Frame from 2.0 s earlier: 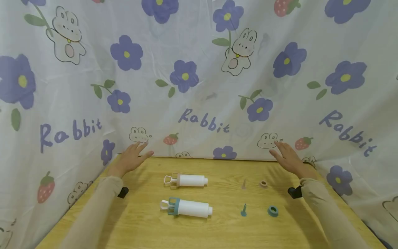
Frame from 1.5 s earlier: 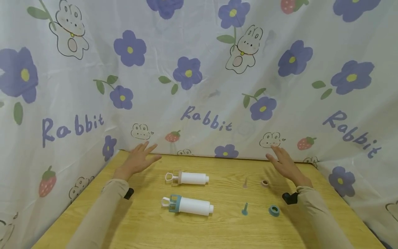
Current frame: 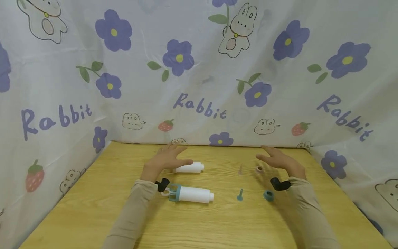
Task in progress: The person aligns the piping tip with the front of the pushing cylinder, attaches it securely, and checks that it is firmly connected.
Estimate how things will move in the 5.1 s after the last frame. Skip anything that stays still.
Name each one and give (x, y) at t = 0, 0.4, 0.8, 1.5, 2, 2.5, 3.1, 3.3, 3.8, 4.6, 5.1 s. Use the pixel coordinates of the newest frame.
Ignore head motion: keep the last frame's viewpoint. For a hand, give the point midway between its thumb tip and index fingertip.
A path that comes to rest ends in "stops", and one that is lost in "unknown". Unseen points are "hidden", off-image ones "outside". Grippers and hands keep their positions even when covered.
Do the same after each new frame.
pink piping tip: (241, 171) (241, 171) (241, 171) hidden hidden hidden (240, 166) (240, 164) (245, 158) (220, 134) (210, 127)
pink coupler ring: (259, 169) (259, 169) (259, 169) hidden hidden hidden (260, 166) (260, 166) (259, 166) (250, 143) (248, 129)
left hand: (185, 152) (209, 156) (234, 161) (242, 168) (238, 161) (236, 164) (234, 170) (235, 168) (241, 159) (218, 134) (208, 127)
right hand: (252, 150) (250, 152) (251, 154) (249, 161) (248, 162) (249, 162) (250, 167) (249, 168) (249, 167) (242, 141) (242, 127)

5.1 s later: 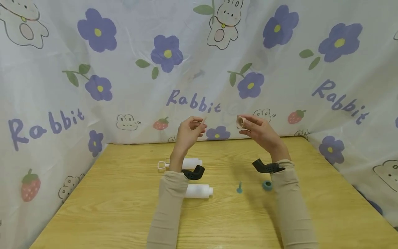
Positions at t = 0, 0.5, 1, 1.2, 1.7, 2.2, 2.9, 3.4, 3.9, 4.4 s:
pink piping tip: (203, 122) (198, 123) (209, 123) (210, 124) (216, 127) (215, 127) (216, 128) (213, 126) (217, 127) (219, 128)
pink coupler ring: (241, 122) (236, 124) (230, 123) (229, 124) (227, 126) (228, 126) (227, 128) stops
left hand: (201, 123) (194, 122) (202, 122) (203, 125) (208, 129) (207, 129) (208, 129) (205, 128) (209, 128) (213, 129)
right hand: (235, 120) (230, 122) (223, 121) (222, 123) (220, 125) (220, 125) stops

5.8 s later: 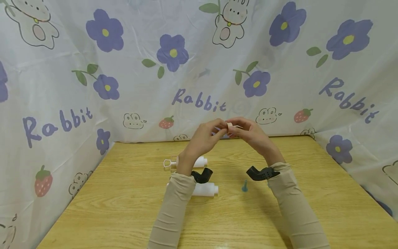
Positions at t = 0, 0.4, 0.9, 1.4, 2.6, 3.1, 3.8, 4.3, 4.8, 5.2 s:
white piping cylinder with pink handle: (197, 163) (197, 163) (197, 163) (197, 163) (186, 165) (183, 161) (180, 141) (186, 131) (191, 130) (200, 132)
left hand: (223, 130) (215, 130) (193, 144) (173, 149) (177, 159) (174, 158) (167, 140) (173, 130) (178, 129) (186, 130)

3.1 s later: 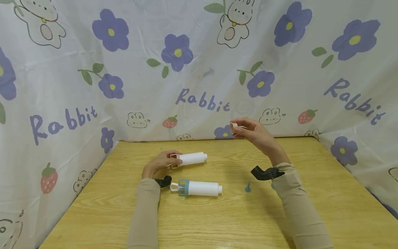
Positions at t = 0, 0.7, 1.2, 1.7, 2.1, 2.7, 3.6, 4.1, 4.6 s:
white piping cylinder with pink handle: (188, 160) (185, 140) (193, 130) (200, 129) (207, 131) (210, 131) stops
left hand: (177, 157) (171, 139) (177, 130) (182, 128) (190, 130) (194, 130) (197, 130) stops

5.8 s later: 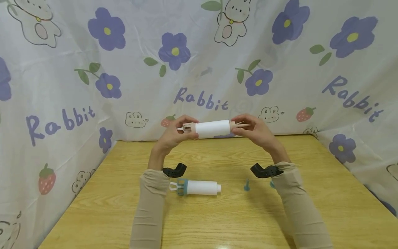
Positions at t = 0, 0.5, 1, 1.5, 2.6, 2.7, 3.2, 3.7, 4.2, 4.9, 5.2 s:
white piping cylinder with pink handle: (208, 129) (209, 129) (210, 128) (210, 130) (211, 133) (211, 134) (211, 142) (212, 149) (211, 149) (212, 155) (212, 157)
pink piping tip: (242, 125) (244, 125) (243, 125) (242, 127) (240, 131) (240, 131) (239, 139) (237, 146) (237, 146) (237, 152) (236, 155)
pink coupler ring: (233, 126) (235, 126) (235, 126) (234, 128) (234, 132) (234, 132) (232, 140) (232, 147) (231, 148) (231, 154) (230, 158)
left hand: (193, 129) (195, 127) (195, 128) (196, 129) (197, 130) (197, 131) (198, 139) (198, 147) (199, 147) (200, 153) (203, 154)
right hand: (227, 127) (227, 126) (227, 127) (227, 128) (226, 132) (226, 132) (224, 140) (224, 146) (223, 147) (223, 152) (224, 154)

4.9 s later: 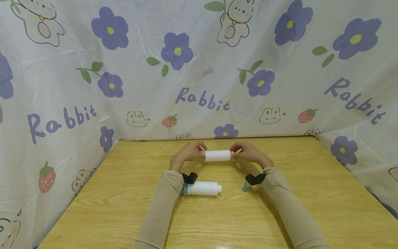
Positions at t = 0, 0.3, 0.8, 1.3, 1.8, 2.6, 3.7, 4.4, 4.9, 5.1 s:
teal piping tip: (245, 187) (245, 187) (245, 187) (245, 187) (245, 187) hidden (246, 184) (246, 182) (241, 168) (231, 157)
teal coupler ring: (274, 185) (274, 185) (274, 185) (274, 185) (274, 185) (274, 185) hidden hidden (257, 167) (252, 160)
left hand: (201, 153) (204, 155) (200, 151) (197, 142) (213, 145) (245, 187) (240, 190) (240, 188) (234, 172) (225, 160)
right hand: (225, 153) (225, 155) (230, 149) (238, 141) (240, 150) (249, 164) (265, 181) (263, 178) (248, 171) (244, 160)

